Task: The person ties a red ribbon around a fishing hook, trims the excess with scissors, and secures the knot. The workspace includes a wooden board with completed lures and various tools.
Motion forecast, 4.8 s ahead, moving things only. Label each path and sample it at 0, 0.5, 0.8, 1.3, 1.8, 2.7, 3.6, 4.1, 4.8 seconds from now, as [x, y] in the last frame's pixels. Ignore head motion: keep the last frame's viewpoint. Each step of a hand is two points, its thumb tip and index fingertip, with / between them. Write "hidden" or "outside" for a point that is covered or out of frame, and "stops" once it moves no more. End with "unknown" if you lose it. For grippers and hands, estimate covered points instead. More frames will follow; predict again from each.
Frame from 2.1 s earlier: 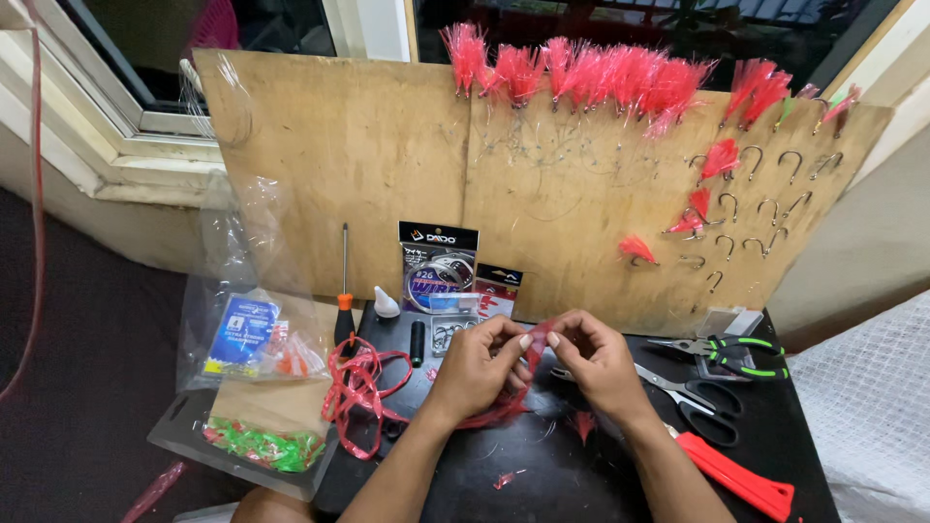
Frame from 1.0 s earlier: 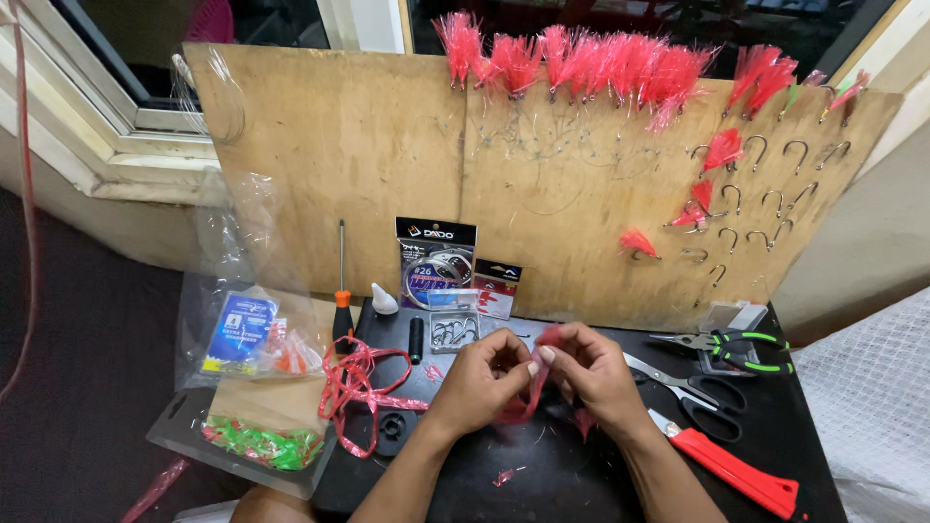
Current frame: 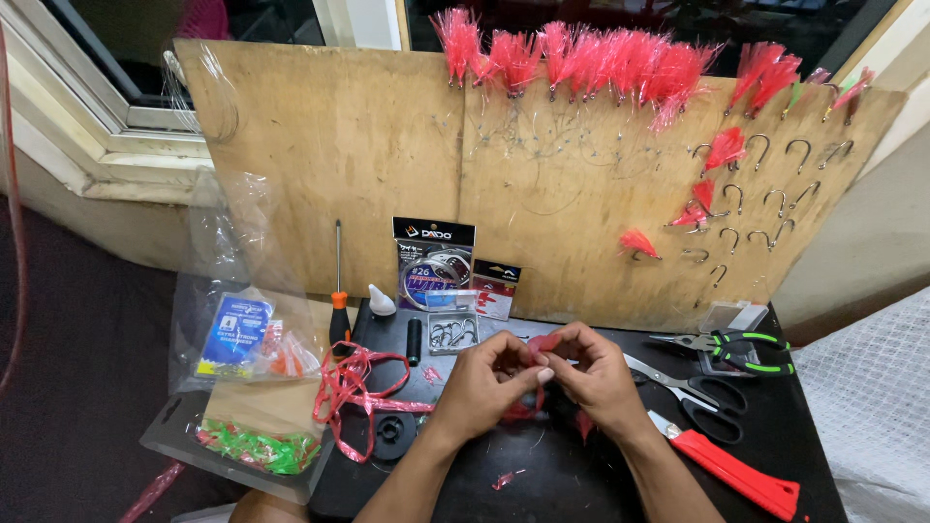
long red plastic ribbon: [350, 388] [350, 386] [352, 389] [354, 391] [365, 397] stops
left hand: [549, 374]/[530, 371] [529, 355]/[525, 359] [525, 353]/[518, 353] [523, 351]/[514, 332] [531, 359]/[519, 329] [530, 358]/[522, 350] [531, 368]/[524, 337] [538, 372]/[527, 357] [536, 370]/[525, 376]

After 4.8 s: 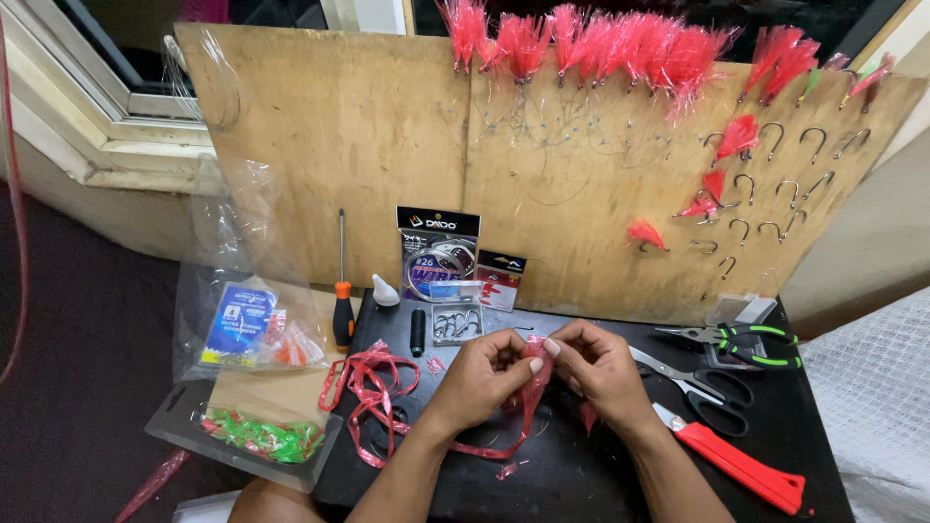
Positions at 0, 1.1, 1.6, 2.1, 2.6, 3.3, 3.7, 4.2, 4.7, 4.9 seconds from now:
black-handled scissors: [690, 384] [690, 384] [687, 375] [712, 384] [626, 390] [607, 387] stops
left hand: [540, 362]/[529, 368] [532, 351]/[515, 356] [533, 344]/[512, 347] [531, 342]/[521, 345] [538, 351]/[521, 351] [543, 356]/[523, 360] [542, 351]/[518, 357] [539, 353]/[517, 359] [544, 356]/[522, 361] [546, 356]/[526, 359]
right hand: [548, 343]/[552, 355] [631, 333]/[629, 332] [719, 410]/[722, 386] [753, 425]/[746, 394] [653, 441]/[660, 394] [626, 431]/[635, 383] [627, 424]/[652, 389] [620, 424]/[653, 389] stops

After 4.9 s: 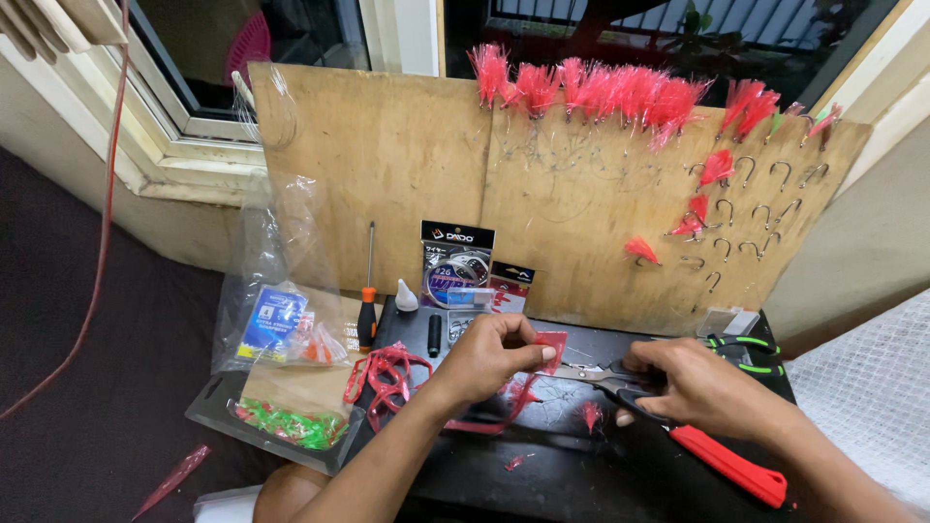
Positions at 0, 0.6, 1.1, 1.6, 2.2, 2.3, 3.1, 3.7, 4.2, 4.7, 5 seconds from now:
long red plastic ribbon: [388, 381] [384, 380] [384, 380] [390, 384] [354, 345] [354, 340] [341, 359] stops
short red ribbon piece: hidden [546, 347] [506, 349] [499, 422] [359, 340] [357, 339] [535, 352] [531, 360] stops
black-handled scissors: [606, 379] [605, 379] [670, 370] [696, 382] stops
left hand: [554, 354]/[536, 356] [552, 350]/[533, 353] [512, 352]/[503, 352] [499, 425]/[488, 431] [359, 348]/[356, 357] [350, 349]/[348, 349] [539, 351]/[532, 342] [529, 340]/[526, 346] [528, 350]/[523, 352] [531, 348]/[519, 360] [529, 350]/[521, 359]
right hand: [615, 422]/[648, 383] [618, 415]/[652, 383] [681, 405]/[712, 391] [723, 415]/[731, 396] [725, 417]/[737, 409] [722, 417]/[732, 405] [544, 343]/[542, 342] [536, 356]/[539, 357] stops

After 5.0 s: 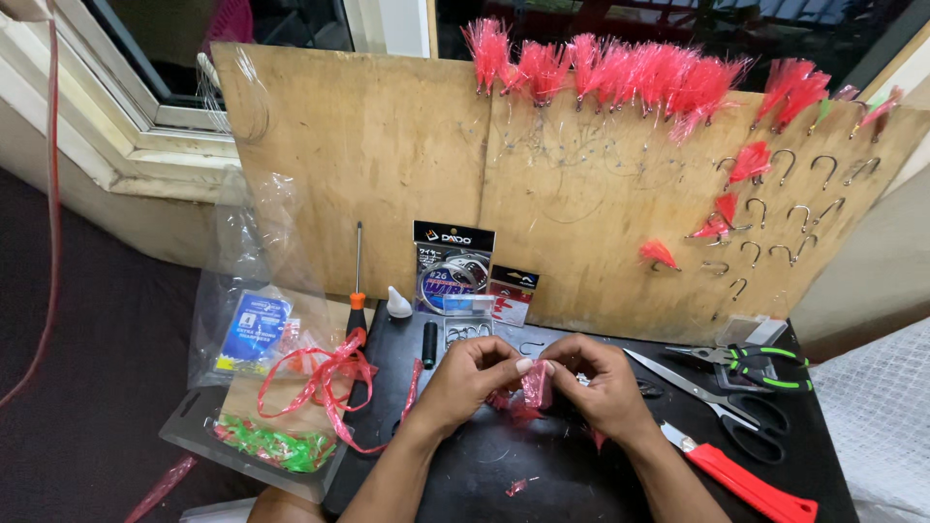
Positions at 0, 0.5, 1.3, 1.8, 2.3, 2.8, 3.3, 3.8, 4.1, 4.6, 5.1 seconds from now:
short red ribbon piece: [535, 382] [527, 385] [538, 386] [538, 362] [531, 358] [533, 356] [525, 358] [535, 352] stops
left hand: [531, 363]/[522, 373] [528, 365]/[519, 369] [539, 368]/[529, 372] [534, 365]/[527, 368] [538, 362]/[529, 345] [530, 366]/[524, 362] [548, 371]/[538, 358] [534, 354]/[534, 360] [538, 362]/[524, 368] [531, 350]/[528, 354] [530, 352]/[530, 350]
right hand: [542, 363]/[542, 367] [565, 349]/[564, 346] [545, 366]/[544, 369] [549, 360]/[547, 352] [546, 359]/[551, 362] [562, 346]/[563, 346] [546, 360]/[541, 359] [557, 348]/[553, 349] [559, 343]/[554, 348] [545, 353]/[541, 337] [543, 353]/[542, 354]

